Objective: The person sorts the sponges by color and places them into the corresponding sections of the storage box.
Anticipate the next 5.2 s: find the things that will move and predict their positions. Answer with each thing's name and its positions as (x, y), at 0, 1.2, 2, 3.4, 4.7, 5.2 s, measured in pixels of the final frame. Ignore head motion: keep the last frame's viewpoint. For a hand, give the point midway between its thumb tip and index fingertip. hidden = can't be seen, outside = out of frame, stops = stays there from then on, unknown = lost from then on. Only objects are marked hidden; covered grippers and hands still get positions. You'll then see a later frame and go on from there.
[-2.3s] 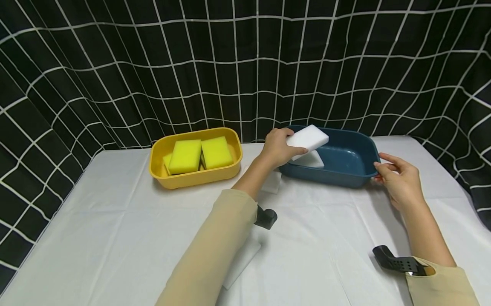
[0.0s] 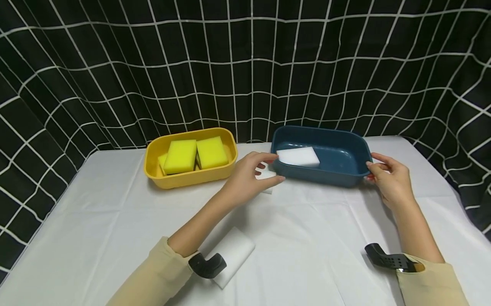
white sponge: (231, 256) (231, 256) (228, 259) (236, 245) (267, 206) (285, 190)
left hand: (288, 166) (253, 208) (255, 237) (258, 226) (282, 195) (298, 179)

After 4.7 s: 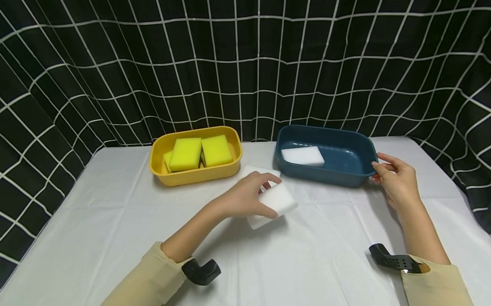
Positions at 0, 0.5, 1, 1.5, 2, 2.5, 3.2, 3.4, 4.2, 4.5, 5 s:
white sponge: (272, 205) (290, 189) (310, 169) (328, 152) (335, 147) (343, 143) (340, 162) stops
left hand: (287, 194) (303, 179) (317, 160) (334, 150) (341, 146) (350, 140) (346, 141) (341, 141) (324, 146) (307, 147) (284, 150)

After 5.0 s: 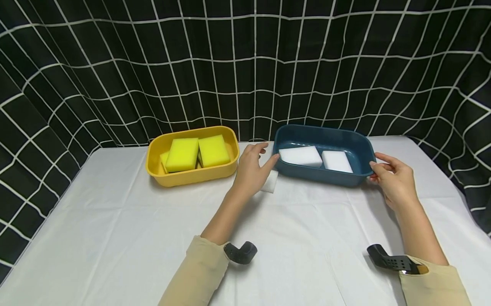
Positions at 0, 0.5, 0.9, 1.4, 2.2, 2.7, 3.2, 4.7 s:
white sponge: (265, 180) (265, 180) (262, 178) (265, 180) (264, 183) (266, 181) (269, 181) (295, 154)
left hand: (281, 150) (277, 165) (276, 172) (275, 176) (275, 179) (278, 178) (281, 178) (302, 154)

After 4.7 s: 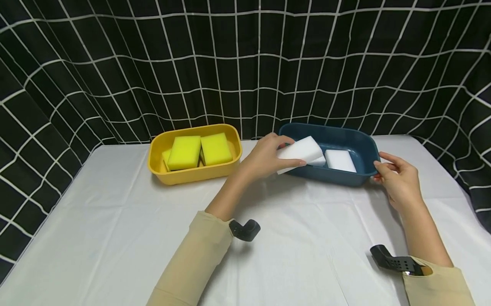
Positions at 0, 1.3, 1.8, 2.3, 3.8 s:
white sponge: (299, 154) (349, 141) (350, 140) (345, 152) (343, 153)
left hand: (305, 153) (348, 146) stops

